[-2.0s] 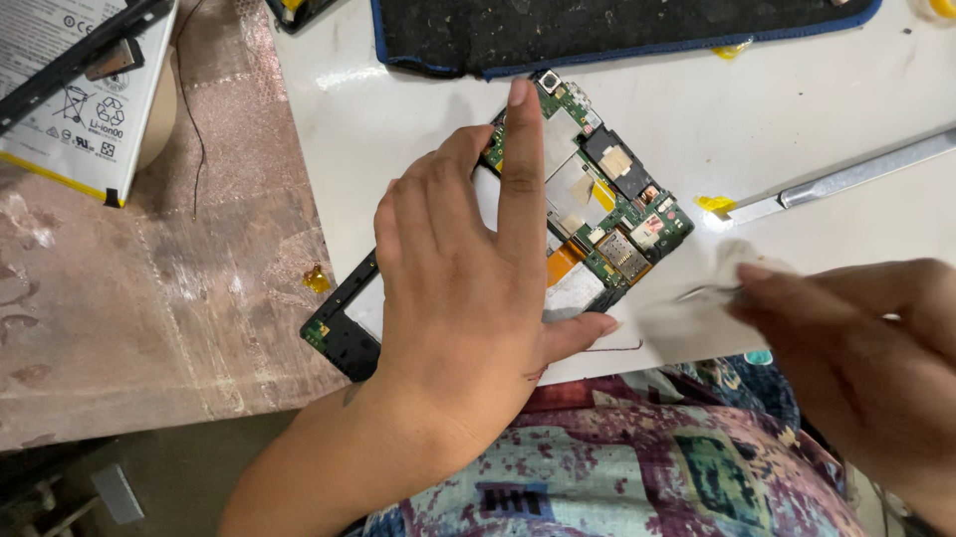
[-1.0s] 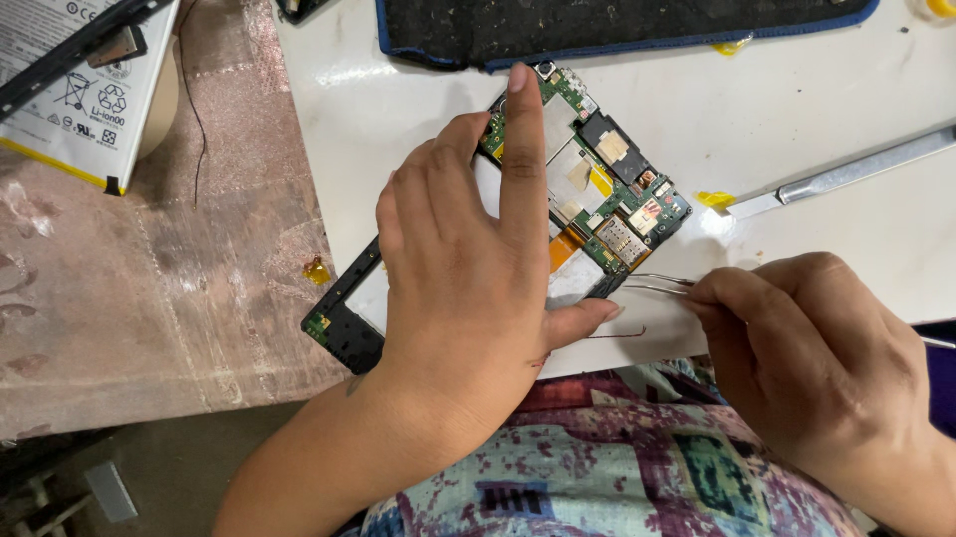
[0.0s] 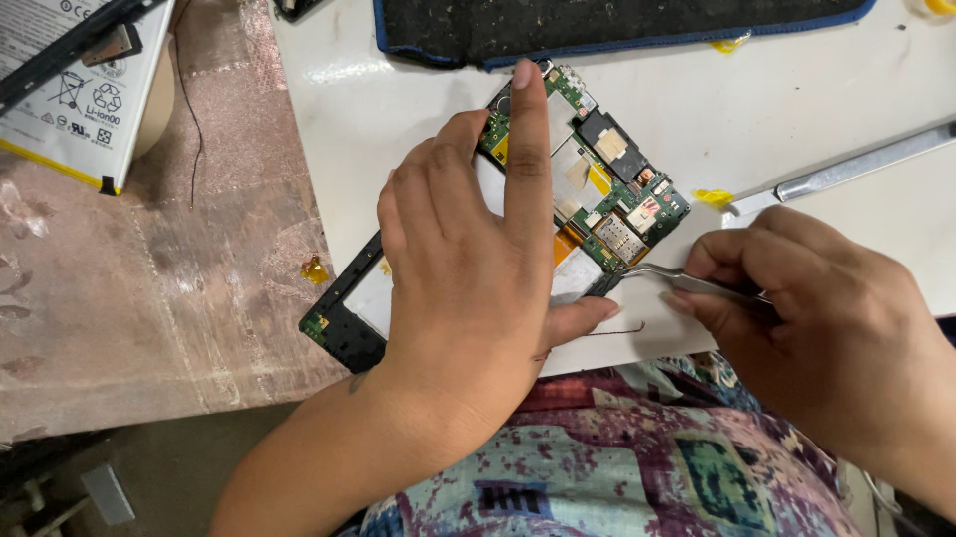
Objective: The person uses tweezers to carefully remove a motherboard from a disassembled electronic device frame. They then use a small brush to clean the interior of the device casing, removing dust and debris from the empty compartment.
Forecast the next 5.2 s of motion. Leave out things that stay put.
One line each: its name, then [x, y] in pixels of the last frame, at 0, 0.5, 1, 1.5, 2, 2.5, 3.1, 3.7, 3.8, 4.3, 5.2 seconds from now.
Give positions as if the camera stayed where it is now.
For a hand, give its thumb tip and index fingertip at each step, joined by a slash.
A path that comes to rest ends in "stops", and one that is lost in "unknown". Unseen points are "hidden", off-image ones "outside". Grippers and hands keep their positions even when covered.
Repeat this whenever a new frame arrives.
curved metal tweezers: [732, 292] [731, 292] [760, 283] [699, 285] [694, 292] [684, 291] [706, 294] [723, 290] [742, 299] [773, 298] [798, 265]
green motherboard: [589, 176] [589, 176] [589, 176] [589, 176] [589, 176] [589, 176] [589, 176] [589, 176] [589, 176] [589, 176] [599, 202]
black tablet chassis with orange ribbon cable: [497, 254] [497, 254] [497, 254] [497, 254] [497, 254] [497, 254] [497, 254] [497, 254] [497, 254] [497, 254] [500, 281]
left hand: [619, 317]/[521, 82] [619, 313]/[527, 82] [623, 319]/[530, 80] [628, 319]/[527, 83] [628, 323]/[529, 83] [623, 321]/[522, 83] [619, 319]/[525, 78] [622, 317]/[527, 90] [620, 318]/[529, 91] [629, 325]/[530, 95] [569, 231]/[490, 51]
right hand: [682, 297]/[705, 268] [690, 295]/[713, 262] [732, 284]/[740, 262] [715, 306]/[720, 277] [717, 313]/[714, 272] [704, 309]/[704, 276] [702, 299]/[714, 269] [691, 295]/[708, 260] [684, 300]/[704, 268] [707, 304]/[735, 278] [723, 277]/[748, 225]

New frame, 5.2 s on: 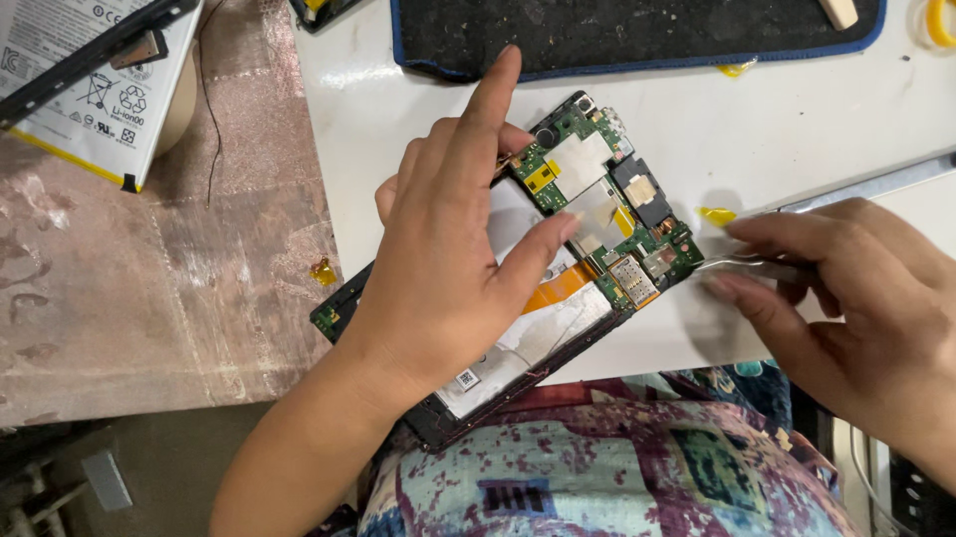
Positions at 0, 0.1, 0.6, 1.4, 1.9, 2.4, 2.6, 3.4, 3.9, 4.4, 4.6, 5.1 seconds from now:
curved metal tweezers: [792, 272] [754, 267] [744, 293] [743, 285] [832, 265] [857, 258] [875, 261] [822, 263] [800, 278] [794, 286] [791, 287] [789, 312]
green motherboard: [605, 204] [609, 207] [600, 208] [601, 217] [600, 209] [607, 210] [594, 189] [583, 182] [585, 188] [582, 197] [579, 201] [576, 210]
black tablet chassis with orange ribbon cable: [508, 277] [511, 278] [504, 279] [507, 281] [499, 274] [503, 276] [498, 261] stops
left hand: [574, 232]/[505, 58] [565, 228]/[506, 61] [560, 225]/[517, 68] [573, 223]/[560, 122] [613, 261]/[536, 137] [598, 222]/[546, 161] [576, 192]/[520, 141] [558, 186]/[505, 138] [566, 183]/[516, 143] [576, 212]/[509, 153] [579, 231]/[512, 155] [564, 239]/[545, 167]
right hand: [720, 282]/[744, 232] [700, 316]/[714, 242] [719, 304]/[678, 256] [747, 293]/[738, 259] [764, 262]/[811, 249] [784, 264]/[848, 249] [798, 256]/[865, 245] [762, 264]/[812, 260] [728, 281]/[759, 238] [733, 291]/[734, 272] [736, 301]/[738, 275] [738, 332]/[733, 302]

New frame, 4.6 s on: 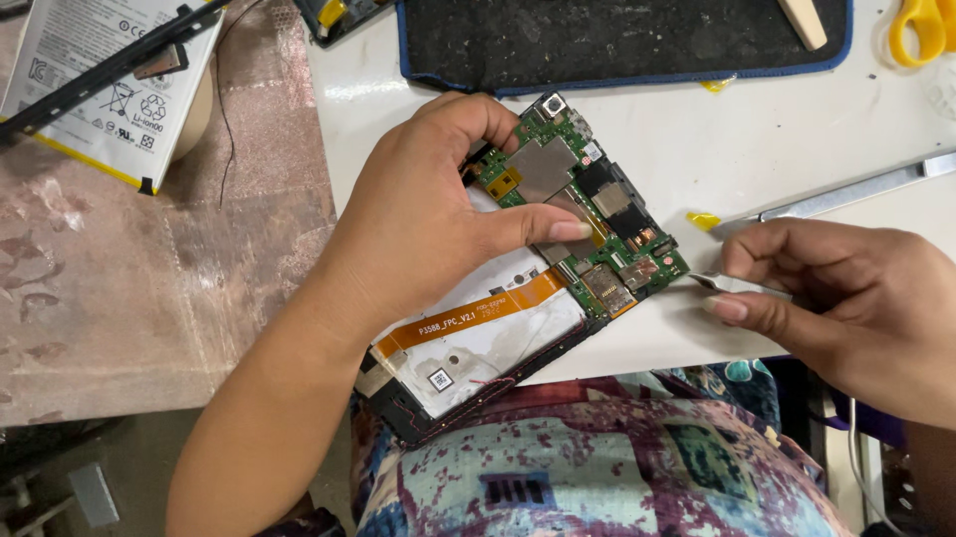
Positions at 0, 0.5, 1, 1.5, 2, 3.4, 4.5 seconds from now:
curved metal tweezers: [777, 294] [775, 317] [835, 283] [638, 374] [684, 379] [795, 152] outside
green motherboard: [580, 210] [577, 219] [567, 157] [555, 105] [525, 168] outside outside
black tablet chassis with orange ribbon cable: [490, 274] [493, 271] [502, 252] [542, 218] [563, 229] [533, 264] [533, 264]
left hand: [578, 239]/[513, 164] [564, 246]/[545, 176] [541, 178]/[517, 154] [528, 140]/[489, 120] [497, 193]/[477, 169] outside outside
right hand: [725, 307]/[727, 282] [727, 337]/[722, 308] [761, 286]/[799, 261] [585, 424]/[615, 389] [628, 403]/[659, 391] [746, 157]/[772, 111] outside

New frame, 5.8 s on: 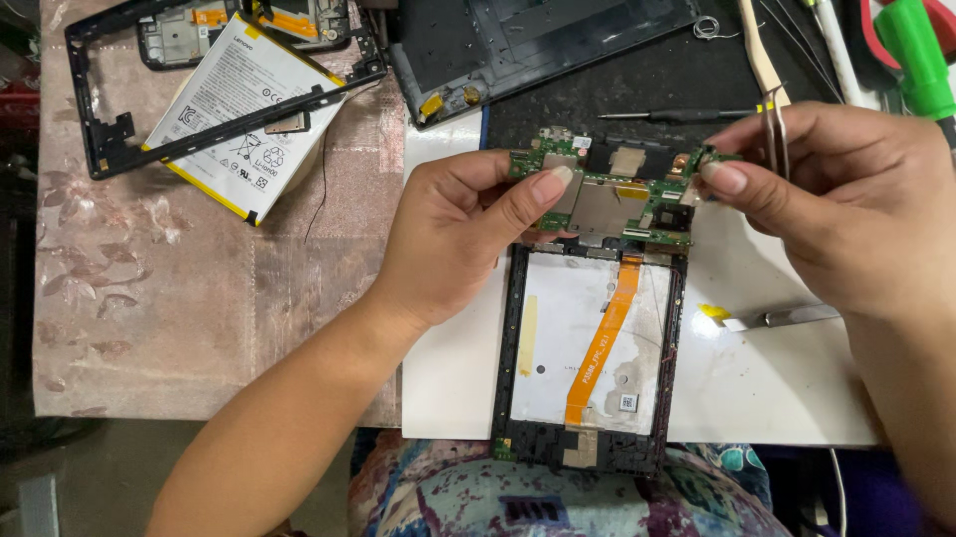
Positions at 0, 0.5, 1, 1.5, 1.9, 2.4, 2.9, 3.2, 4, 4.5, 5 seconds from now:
curved metal tweezers: [778, 157] [792, 150] [820, 120] [772, 130] [771, 124] [854, 211] [882, 143] [774, 207] [723, 242] [724, 238] [814, 220]
green motherboard: [612, 191] [623, 175] [655, 129] [614, 144] [616, 143] [640, 196] [615, 160] [614, 152] [618, 160] [609, 168] [603, 164]
left hand: [548, 186]/[568, 182] [547, 178]/[535, 116] outside [655, 535]/[698, 522] [621, 526]/[658, 529] [510, 113]/[528, 111] [579, 231]/[571, 183] [588, 230]/[570, 179] [600, 239]/[562, 211] [602, 249]/[593, 185] [595, 237]/[581, 174]
right hand: [721, 170]/[719, 146] [740, 149]/[738, 133] [776, 112]/[778, 100] [738, 127]/[737, 111] [742, 127]/[749, 112] [751, 179]/[784, 172] [767, 142]/[800, 114] [694, 216]/[696, 207] [667, 263]/[657, 245] [676, 265]/[662, 249] [721, 228]/[733, 270]

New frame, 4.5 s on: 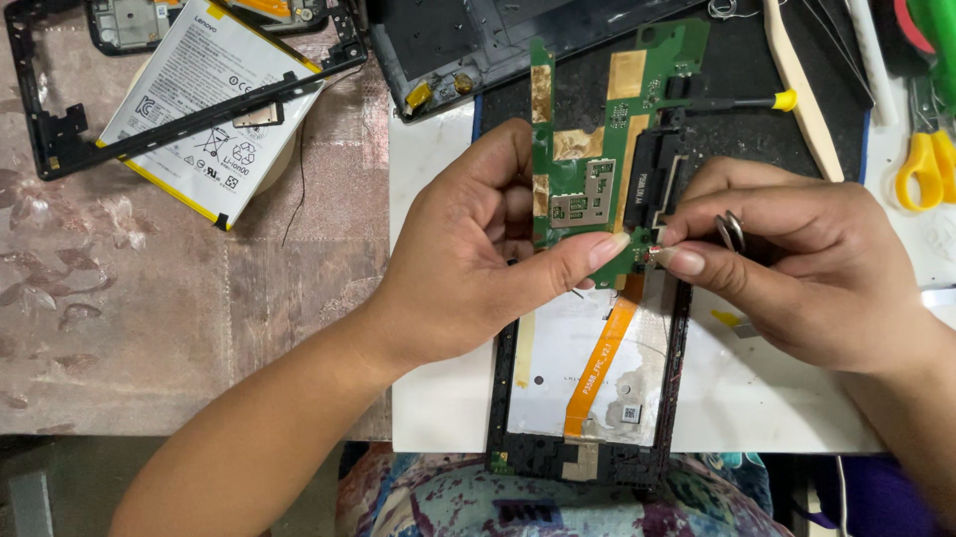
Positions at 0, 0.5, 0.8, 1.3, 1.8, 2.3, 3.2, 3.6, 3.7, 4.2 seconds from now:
curved metal tweezers: [730, 233] [828, 213] [794, 197] [755, 212] [747, 208] [742, 222] [821, 174] [814, 180] [814, 180] [771, 259]
green motherboard: [609, 160] [604, 157] [604, 156] [607, 157] [638, 178] [652, 190] [634, 209] [632, 216] [633, 216] [617, 248]
left hand: [604, 250]/[593, 180] [597, 236]/[580, 167] [596, 234]/[580, 166] [590, 230]/[580, 173] [597, 231]/[594, 204] [582, 204]/[597, 202] [580, 201]/[597, 204] [579, 199]/[596, 203] [577, 198]/[595, 200] [575, 199]/[599, 212]
right hand: [679, 262]/[665, 245] [728, 222]/[740, 266] [717, 213]/[718, 171] [701, 226]/[695, 201] [680, 236]/[691, 196] [673, 257]/[702, 242] [750, 180]/[734, 158] [733, 191]/[737, 166] [735, 193]/[742, 155] [702, 235]/[712, 196]

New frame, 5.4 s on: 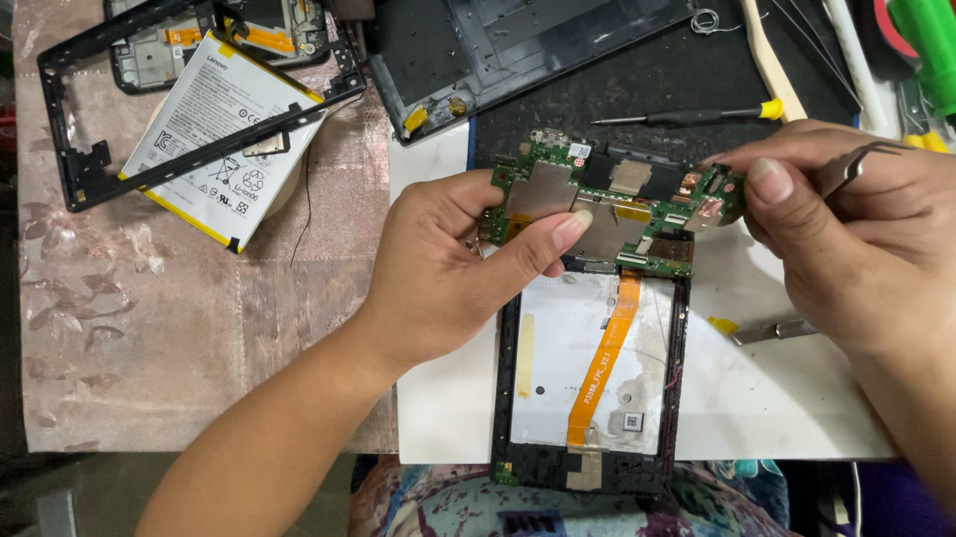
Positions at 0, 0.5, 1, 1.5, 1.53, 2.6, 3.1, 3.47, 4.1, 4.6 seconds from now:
curved metal tweezers: [834, 179] [820, 182] [805, 322] [800, 309] [801, 310] [807, 299] [799, 139] [769, 88] [776, 96] [788, 114]
green motherboard: [612, 206] [607, 217] [652, 248] [666, 253] [667, 254] [618, 234] [477, 146] [452, 174] [436, 123] [447, 103]
left hand: [569, 236]/[573, 229] [573, 242]/[572, 230] [604, 275]/[634, 246] [619, 287]/[623, 273] [619, 288]/[622, 274] [586, 256]/[589, 219] [470, 100]/[421, 19] [451, 125]/[418, 52] [461, 138]/[423, 75] [528, 205]/[526, 179]
right hand: [751, 171]/[723, 170] [730, 191]/[724, 194] [704, 292]/[709, 269] [710, 313]/[709, 304] [708, 312]/[709, 303] [703, 245]/[717, 211] [752, 152]/[797, 102] [758, 130]/[767, 89] [769, 138]/[789, 116] [768, 151]/[793, 132]

